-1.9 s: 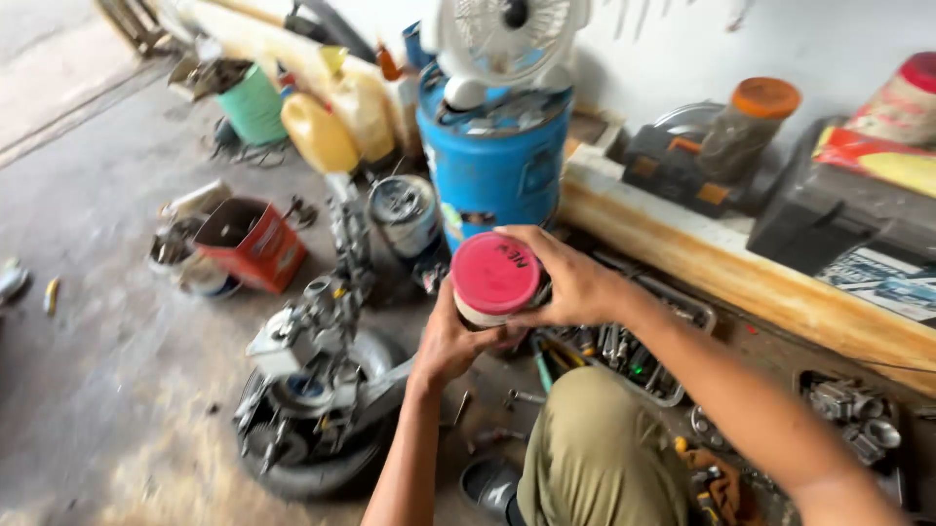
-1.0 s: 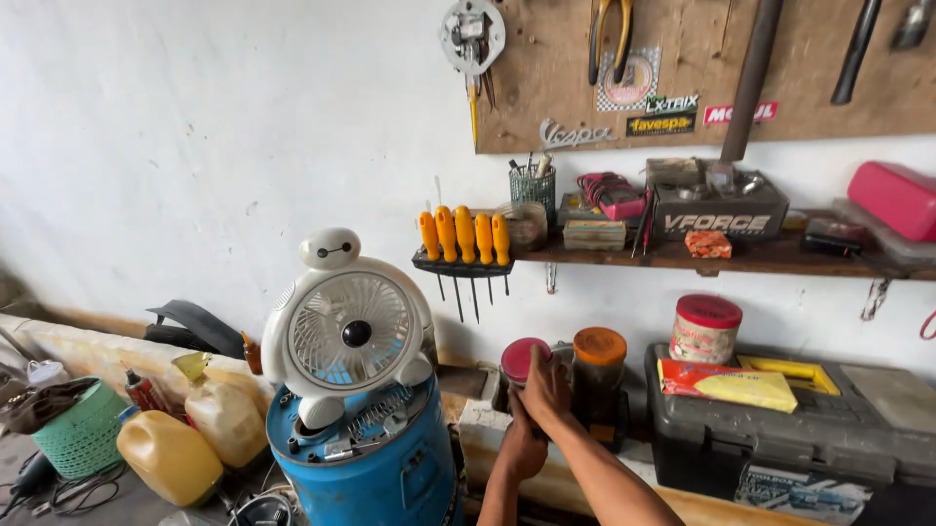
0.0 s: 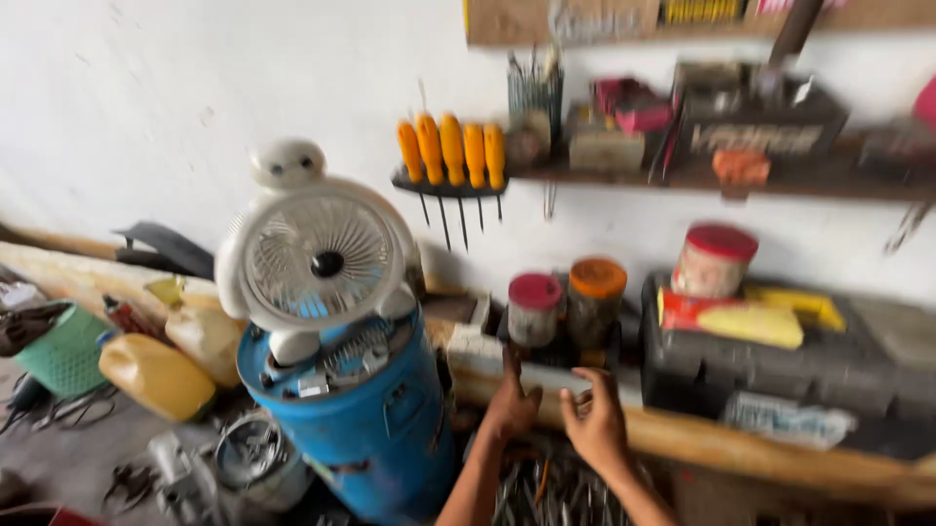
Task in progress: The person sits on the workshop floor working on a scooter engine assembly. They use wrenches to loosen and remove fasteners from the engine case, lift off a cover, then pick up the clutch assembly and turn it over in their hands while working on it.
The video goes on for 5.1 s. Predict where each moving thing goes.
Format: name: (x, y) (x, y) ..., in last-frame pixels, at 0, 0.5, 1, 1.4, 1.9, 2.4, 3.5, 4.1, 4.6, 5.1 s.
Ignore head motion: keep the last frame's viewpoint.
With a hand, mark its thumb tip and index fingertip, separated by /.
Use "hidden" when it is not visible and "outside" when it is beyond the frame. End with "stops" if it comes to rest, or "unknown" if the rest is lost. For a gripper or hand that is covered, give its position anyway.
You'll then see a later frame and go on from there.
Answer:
left hand: (534, 393)/(506, 347) (553, 447)/(556, 422) (625, 523)/(630, 494) outside outside/(544, 503) outside outside outside outside outside
right hand: (566, 394)/(576, 370) (769, 519)/(754, 509) outside outside outside/(580, 505) outside outside outside outside outside

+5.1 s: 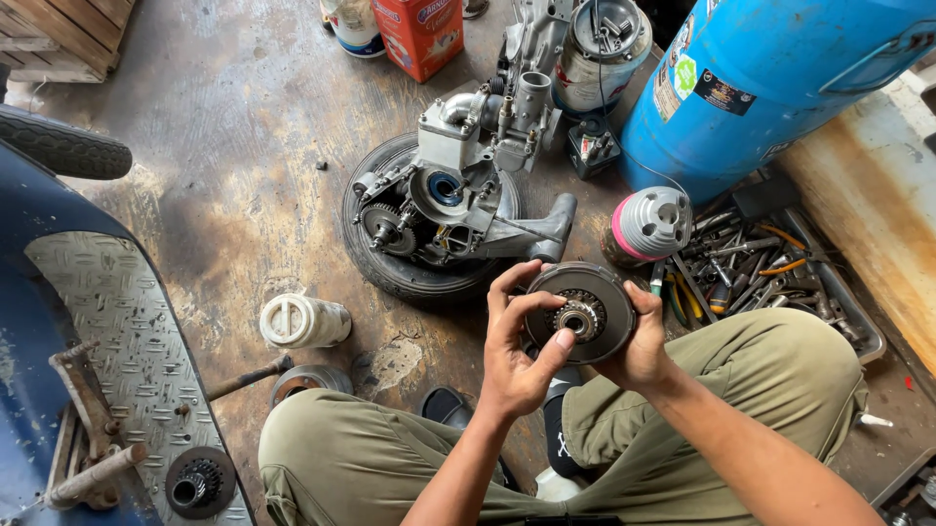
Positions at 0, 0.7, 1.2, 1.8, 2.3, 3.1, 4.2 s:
round metal clutch assembly: (581, 313) (577, 311) (577, 305) (587, 297) (601, 296) (604, 298) (580, 311)
left hand: (573, 334)/(563, 301) (554, 319)/(563, 301) (539, 306)/(540, 282) (570, 331)/(552, 283) (607, 365)/(574, 286) (608, 361)/(578, 287) (563, 315)/(557, 294)
right hand: (633, 282)/(575, 274) (634, 287)/(573, 268) (609, 341)/(597, 248) (606, 335)/(609, 245) (612, 337)/(625, 248) (610, 342)/(624, 250) (553, 338)/(614, 271)

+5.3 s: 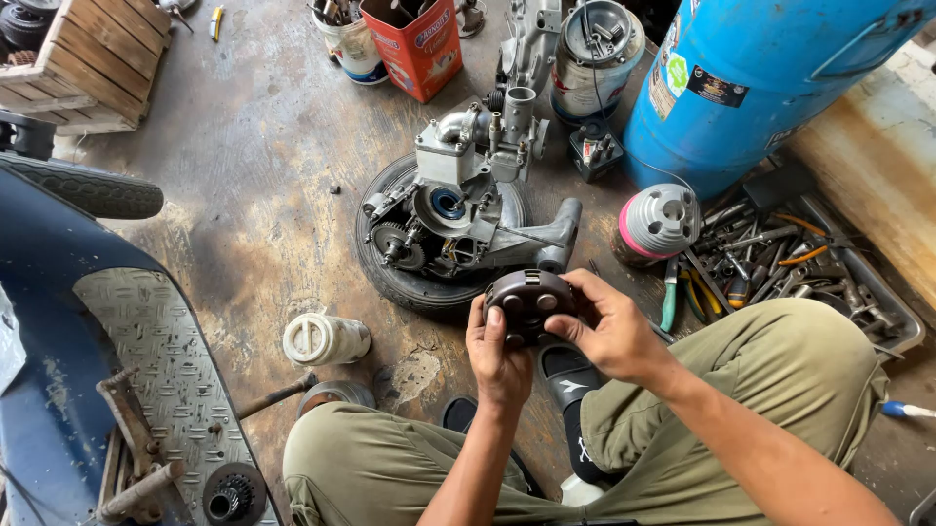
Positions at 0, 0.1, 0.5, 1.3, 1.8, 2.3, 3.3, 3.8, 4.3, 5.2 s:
round metal clutch assembly: (529, 307) (528, 308) (525, 310) (526, 314) (508, 320) (514, 314) (500, 320) stops
left hand: (497, 308)/(507, 289) (493, 311)/(503, 292) (474, 316)/(496, 312) (491, 309)/(502, 315) (452, 304)/(480, 293) (470, 298)/(488, 307) (457, 298)/(477, 301) (458, 302)/(479, 302) stops
right hand: (543, 320)/(543, 287) (539, 325)/(542, 293) (535, 323)/(546, 292) (525, 332)/(532, 297) (524, 333)/(524, 307) (512, 330)/(517, 301) (512, 341)/(513, 298) (514, 339)/(518, 309) (513, 346)/(516, 315) (495, 352)/(501, 314)

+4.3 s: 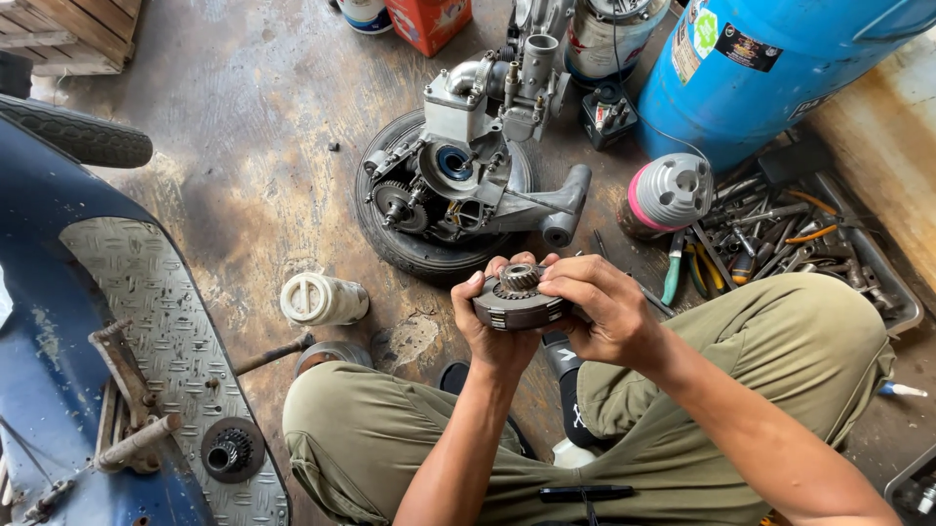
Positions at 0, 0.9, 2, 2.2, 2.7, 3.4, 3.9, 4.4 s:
round metal clutch assembly: (519, 298) (524, 293) (525, 286) (524, 287) (529, 287) (529, 286) (534, 298) (591, 322)
left hand: (474, 275)/(496, 274) (477, 273)/(492, 276) (497, 271)/(487, 279) (499, 272)/(486, 281) (498, 268)/(490, 278) (498, 266)/(489, 277) (479, 275)/(502, 277) (548, 308)/(555, 309)
right hand: (538, 317)/(542, 285) (518, 322)/(527, 283) (533, 306)/(537, 276) (532, 303)/(536, 275) (535, 295)/(539, 275) (535, 292)/(540, 274) (536, 322)/(548, 281) (599, 352)/(614, 309)

